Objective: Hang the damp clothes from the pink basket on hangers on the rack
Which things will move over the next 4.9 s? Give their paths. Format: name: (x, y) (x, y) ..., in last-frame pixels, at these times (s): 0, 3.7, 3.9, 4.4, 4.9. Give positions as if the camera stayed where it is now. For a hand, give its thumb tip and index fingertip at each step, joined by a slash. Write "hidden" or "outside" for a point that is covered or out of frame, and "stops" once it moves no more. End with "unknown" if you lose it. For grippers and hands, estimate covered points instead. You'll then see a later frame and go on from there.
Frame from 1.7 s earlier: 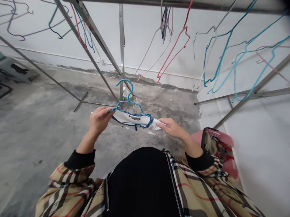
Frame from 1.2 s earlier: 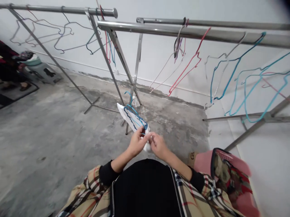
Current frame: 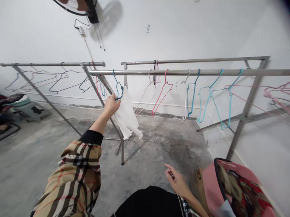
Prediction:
white top with blue collar: (126, 115) (149, 107) stops
red patterned top: hidden (249, 193) (251, 193) (264, 192) (246, 186)
left hand: (123, 101)/(120, 95) (236, 183)/(227, 181) (233, 182)/(225, 181) (248, 191)/(242, 194) (242, 178)/(238, 181)
right hand: (167, 173)/(164, 166) (233, 186)/(232, 187) (239, 190)/(236, 190) (240, 196)/(235, 193) (239, 189)/(234, 189)

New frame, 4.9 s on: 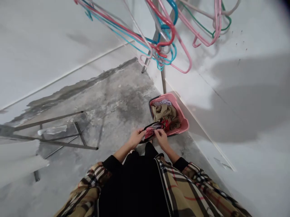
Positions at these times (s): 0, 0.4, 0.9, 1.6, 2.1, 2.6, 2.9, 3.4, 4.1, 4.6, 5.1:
red patterned top: (156, 128) (132, 138) (63, 152) (21, 202) outside outside outside outside (11, 205) (16, 190) (26, 202)
pale pink hanger: hidden hidden hidden hidden hidden hidden hidden outside (96, 128) (59, 143) (55, 138)
left hand: (148, 132)/(148, 133) (112, 141)/(119, 139) outside outside outside outside outside outside outside outside outside
right hand: (154, 131)/(153, 131) (151, 126)/(147, 120) (97, 120)/(88, 116) (91, 145)/(83, 142) (153, 24)/(156, 10) (157, 16)/(162, 11) (159, 11)/outside outside (129, 150)/(120, 150) (84, 164)/(82, 154) (70, 173)/(59, 165)

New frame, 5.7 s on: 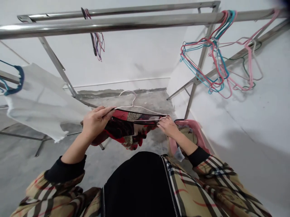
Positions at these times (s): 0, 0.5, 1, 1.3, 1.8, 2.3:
red patterned top: (129, 128) (131, 124) (132, 123) (133, 125) (134, 129) (143, 131)
pale pink hanger: (135, 111) (131, 108) (127, 107) (124, 111) (129, 112) (142, 108)
left hand: (113, 110)/(115, 107) (112, 111)/(114, 107) (107, 109)/(109, 105) (105, 114)/(108, 111) (109, 112)/(112, 109) (103, 115)/(105, 111)
right hand: (157, 125)/(158, 126) (161, 127)/(160, 127) (166, 110)/(163, 107) (170, 106)/(168, 110) (160, 118)/(165, 124) (171, 114)/(169, 119)

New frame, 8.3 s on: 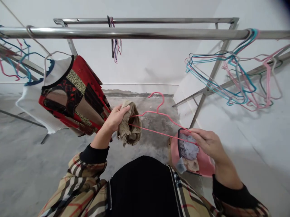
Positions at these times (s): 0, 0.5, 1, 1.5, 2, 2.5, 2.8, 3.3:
olive shirt: (130, 125) (135, 127) (135, 132) (139, 132) (141, 129) (142, 128) (142, 128) (132, 114)
red hanger: (159, 122) (152, 117) (159, 113) (144, 115) (138, 115) (136, 111) (138, 104) (109, 75)
left hand: (132, 107)/(131, 108) (136, 112)/(131, 113) (139, 114)/(137, 115) (129, 116)/(129, 116) (125, 117)/(125, 114) (129, 111)/(126, 104) (150, 120)/(148, 114) (121, 100)/(120, 94)
right hand: (191, 134)/(186, 132) (176, 126)/(172, 126) (152, 130)/(154, 126) (174, 123)/(174, 123) (174, 133)/(170, 128) (167, 127)/(166, 131) (156, 127)/(153, 129) (157, 135)/(156, 128)

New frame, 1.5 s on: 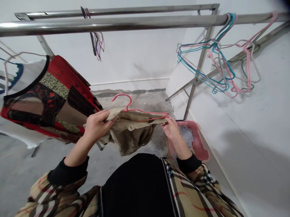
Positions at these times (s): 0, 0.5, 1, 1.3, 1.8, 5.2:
olive shirt: (131, 131) (133, 128) (134, 126) (135, 127) (123, 114) (85, 93)
red hanger: (134, 113) (127, 114) (124, 111) (125, 103) (88, 76) hidden
lavender garment: (187, 136) (187, 136) (187, 136) (187, 136) (187, 136) (196, 105)
left hand: (117, 117)/(116, 116) (113, 118)/(113, 115) (116, 112)/(112, 104) (139, 118)/(137, 111) (104, 101)/(103, 94) (180, 121)/(179, 123)
right hand: (165, 118)/(166, 117) (165, 127)/(161, 124) (157, 122)/(157, 126) (146, 124)/(145, 127) (149, 132)/(147, 125) unknown

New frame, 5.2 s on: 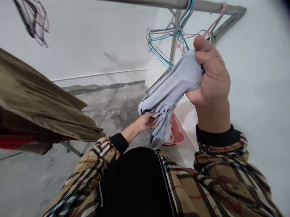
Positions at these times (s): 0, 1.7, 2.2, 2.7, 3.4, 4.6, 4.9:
lavender garment: (168, 96) (6, 176) (57, 148) (85, 134) (111, 127) (116, 134) (117, 131)
white hanger: hidden (163, 40) (143, 103) (134, 131) (142, 120) (139, 117) (125, 116)
left hand: (156, 113)/(155, 115) (37, 126)/(43, 123) unknown

